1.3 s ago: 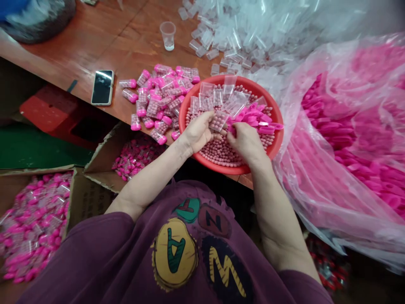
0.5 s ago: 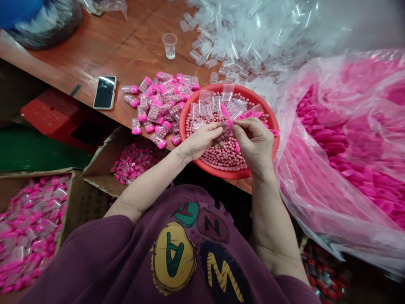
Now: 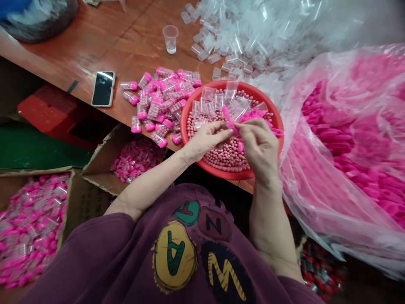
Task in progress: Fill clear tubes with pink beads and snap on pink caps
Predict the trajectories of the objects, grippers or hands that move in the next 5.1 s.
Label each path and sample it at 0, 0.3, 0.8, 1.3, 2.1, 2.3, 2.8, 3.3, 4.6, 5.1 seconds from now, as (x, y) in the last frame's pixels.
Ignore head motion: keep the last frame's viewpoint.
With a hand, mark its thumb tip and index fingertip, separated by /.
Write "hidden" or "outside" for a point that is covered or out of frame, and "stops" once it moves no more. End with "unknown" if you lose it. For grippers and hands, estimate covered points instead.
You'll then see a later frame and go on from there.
clear plastic tube: (225, 132) (229, 159) (240, 151) (238, 143) (244, 152) (250, 155) (224, 130) hidden hidden hidden
pink flip cap: (230, 122) (240, 156) (250, 146) (245, 138) (251, 144) (258, 148) (232, 126) hidden hidden hidden
clear plastic tube: hidden hidden hidden hidden (218, 136) (218, 136) hidden hidden (233, 141) (230, 142)
left hand: (244, 131)/(235, 133) (247, 159)/(237, 159) (257, 143)/(243, 152) (248, 136)/(243, 143) (262, 150)/(256, 154) (267, 156)/(264, 158) (230, 135)/(229, 117) (210, 126)/(218, 126) (234, 153)/(238, 140) (233, 136)/(238, 139)
right hand: (243, 123)/(231, 125) (243, 93)/(212, 118) (265, 108)/(220, 117) unknown

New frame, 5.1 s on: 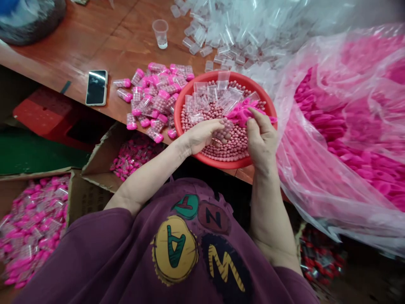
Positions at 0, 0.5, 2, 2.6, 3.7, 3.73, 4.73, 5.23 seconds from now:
clear plastic tube: (223, 131) (220, 133) (222, 126) (224, 130) (171, 83) (166, 78) hidden hidden
pink flip cap: (248, 116) (231, 124) (230, 122) (232, 128) (176, 78) (171, 74) hidden hidden
left hand: (227, 126)/(232, 128) (227, 122)/(227, 129) (230, 125)/(229, 128) (236, 129)/(234, 129) (181, 83)/(183, 68) (173, 80)/(174, 61) (227, 127)/(230, 125) (226, 143)/(232, 142)
right hand: (246, 121)/(242, 107) (233, 128)/(230, 121) (234, 125)/(228, 122) (241, 128)/(241, 114) (213, 124)/(211, 113) (214, 122)/(210, 116) (227, 139)/(221, 130) (259, 128)/(254, 122)

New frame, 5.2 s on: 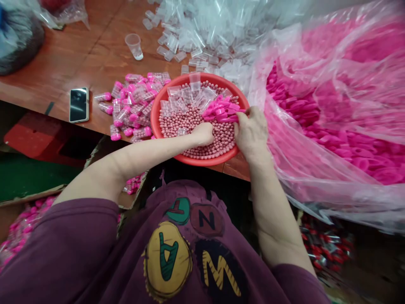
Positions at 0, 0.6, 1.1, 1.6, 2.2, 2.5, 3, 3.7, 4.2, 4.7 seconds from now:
clear plastic tube: (204, 124) (207, 129) (207, 128) (210, 129) (200, 129) (207, 137) (203, 133) (209, 132) (204, 134) hidden
pink flip cap: hidden hidden (208, 117) (214, 121) (202, 122) (214, 132) (209, 125) (213, 124) (206, 126) hidden
left hand: (209, 141)/(215, 139) (208, 125)/(210, 122) (207, 129)/(207, 121) (210, 129)/(209, 126) (207, 125)/(208, 122) (217, 136)/(215, 132) (209, 124)/(209, 125) (215, 124)/(214, 129) (206, 129)/(206, 134) unknown
right hand: (237, 122)/(232, 117) (225, 120)/(229, 114) (216, 124)/(213, 121) (218, 121)/(218, 118) (208, 130)/(201, 125) (220, 109)/(207, 116) (192, 147)/(205, 114) (203, 140)/(210, 115) (202, 137)/(204, 119) (186, 134)/(182, 119)

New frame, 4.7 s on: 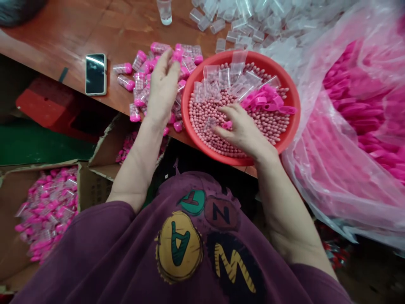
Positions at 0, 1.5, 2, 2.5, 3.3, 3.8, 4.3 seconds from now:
clear plastic tube: (210, 124) (243, 117) (231, 128) (233, 132) (227, 115) (237, 116) (234, 119)
pink flip cap: hidden hidden hidden hidden (238, 121) (245, 104) (245, 110)
right hand: (215, 127)/(212, 109) (272, 101)/(268, 98) (239, 127)/(237, 116) (230, 139)/(238, 130) (242, 131)/(241, 131) (252, 113)/(250, 108) (259, 111)/(248, 103)

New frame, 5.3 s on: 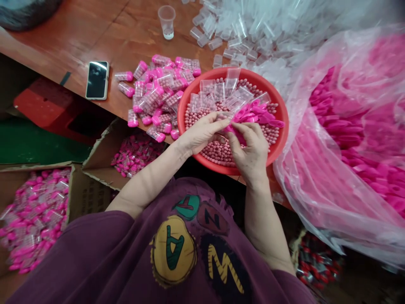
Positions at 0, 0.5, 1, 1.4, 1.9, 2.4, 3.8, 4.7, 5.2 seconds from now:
clear plastic tube: (223, 128) (229, 130) (233, 127) (225, 127) (228, 128) (224, 133) hidden hidden hidden
pink flip cap: (230, 128) (237, 121) (242, 119) (232, 120) (236, 122) (230, 125) hidden hidden hidden
left hand: (233, 118)/(231, 117) (238, 126)/(240, 130) (238, 125)/(240, 126) (234, 122)/(236, 126) (245, 122)/(236, 128) (230, 126)/(230, 127) unknown
right hand: (231, 130)/(228, 123) (241, 124)/(235, 121) (249, 122)/(243, 116) (238, 125)/(231, 119) (247, 127)/(260, 110) (216, 135)/(230, 111) (213, 138)/(233, 108) (234, 131)/(233, 124) (250, 126)/(251, 121)

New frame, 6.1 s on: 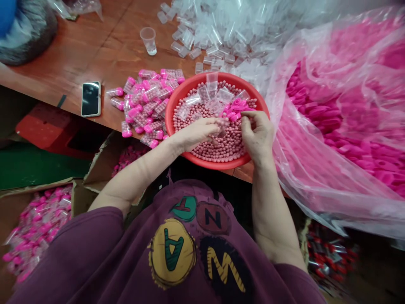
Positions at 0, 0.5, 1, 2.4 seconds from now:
clear plastic tube: (220, 127) (213, 132) (207, 126) (214, 127)
left hand: (221, 132)/(227, 130) (214, 116)/(224, 124) (205, 112)/(212, 118) (223, 125)/(223, 125)
right hand: (242, 119)/(238, 115) (223, 136)/(217, 128) (219, 120)/(224, 112) (224, 119)/(221, 119)

